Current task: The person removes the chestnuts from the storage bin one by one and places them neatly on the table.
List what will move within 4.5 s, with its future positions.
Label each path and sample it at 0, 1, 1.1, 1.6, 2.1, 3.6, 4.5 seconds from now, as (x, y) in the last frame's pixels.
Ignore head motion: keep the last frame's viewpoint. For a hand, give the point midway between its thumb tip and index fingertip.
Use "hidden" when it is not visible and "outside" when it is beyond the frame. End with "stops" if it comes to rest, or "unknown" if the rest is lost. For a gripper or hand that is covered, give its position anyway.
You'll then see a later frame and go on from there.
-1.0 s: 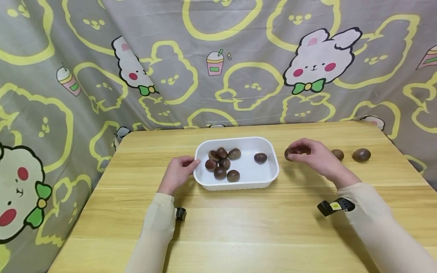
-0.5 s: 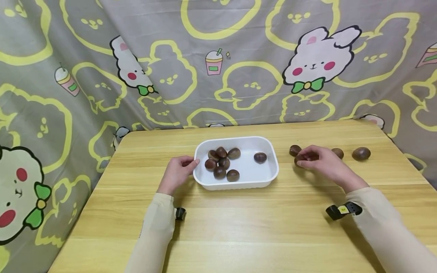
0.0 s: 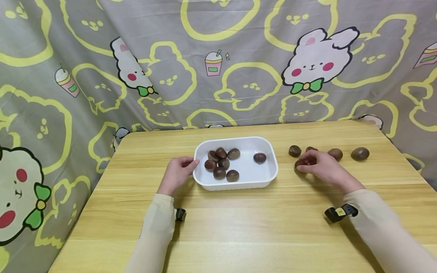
dark brown chestnut: (259, 158) (259, 158) (259, 158) (259, 158) (259, 158) (249, 160) (251, 158)
right hand: (299, 163) (300, 161) (301, 158) (275, 149) (251, 150) (248, 158) (249, 156)

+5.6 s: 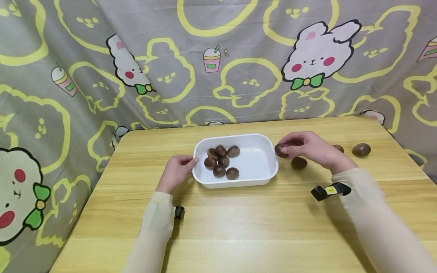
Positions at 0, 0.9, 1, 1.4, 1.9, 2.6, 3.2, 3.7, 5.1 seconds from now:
dark brown chestnut: (281, 151) (314, 159) (316, 160) (320, 165) stops
right hand: (281, 148) (316, 154) (317, 156) (320, 162) (321, 164) (323, 161) (318, 150) (269, 154) (230, 173)

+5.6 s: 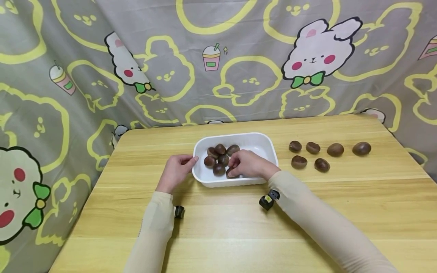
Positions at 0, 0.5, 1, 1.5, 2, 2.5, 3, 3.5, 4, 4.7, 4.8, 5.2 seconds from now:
oval brown chestnut: (232, 173) (235, 169) (241, 163) (256, 155) (265, 151) (279, 151) (295, 156) (311, 157) (330, 160) (342, 169) stops
right hand: (229, 174) (232, 169) (239, 162) (254, 154) (265, 149) (279, 148) (295, 152) (312, 154) (334, 157) (344, 164) stops

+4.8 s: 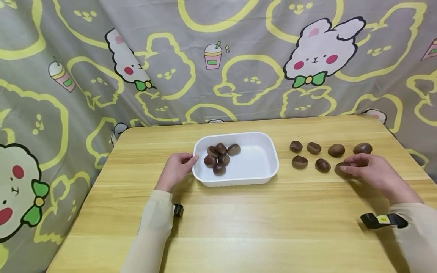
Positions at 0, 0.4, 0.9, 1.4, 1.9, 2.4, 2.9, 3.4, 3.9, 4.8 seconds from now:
right hand: (345, 165) (344, 164) (344, 164) (344, 159) (296, 146) (247, 145) (237, 148) (234, 149) (235, 154) (235, 154)

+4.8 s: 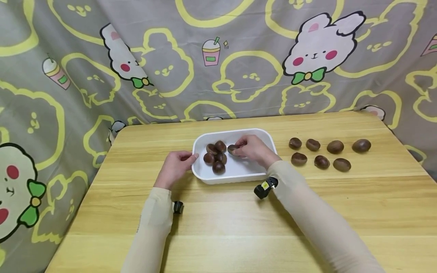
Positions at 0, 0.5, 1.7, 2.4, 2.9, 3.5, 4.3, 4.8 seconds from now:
long brown chestnut: (234, 149) (239, 147) (271, 144) (297, 143) (321, 144) (346, 153) (364, 165) (364, 165)
right hand: (234, 151) (239, 148) (273, 144) (299, 141) (323, 145) (348, 154) (368, 164) (368, 165)

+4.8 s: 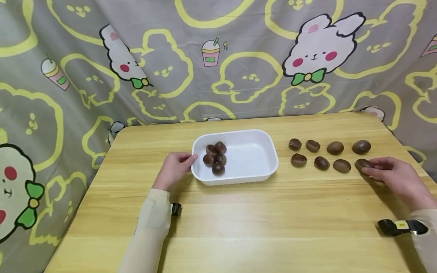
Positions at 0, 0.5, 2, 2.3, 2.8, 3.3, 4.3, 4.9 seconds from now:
right hand: (368, 166) (372, 166) (263, 153) (239, 161) (220, 165) (215, 166) (213, 176) (214, 173)

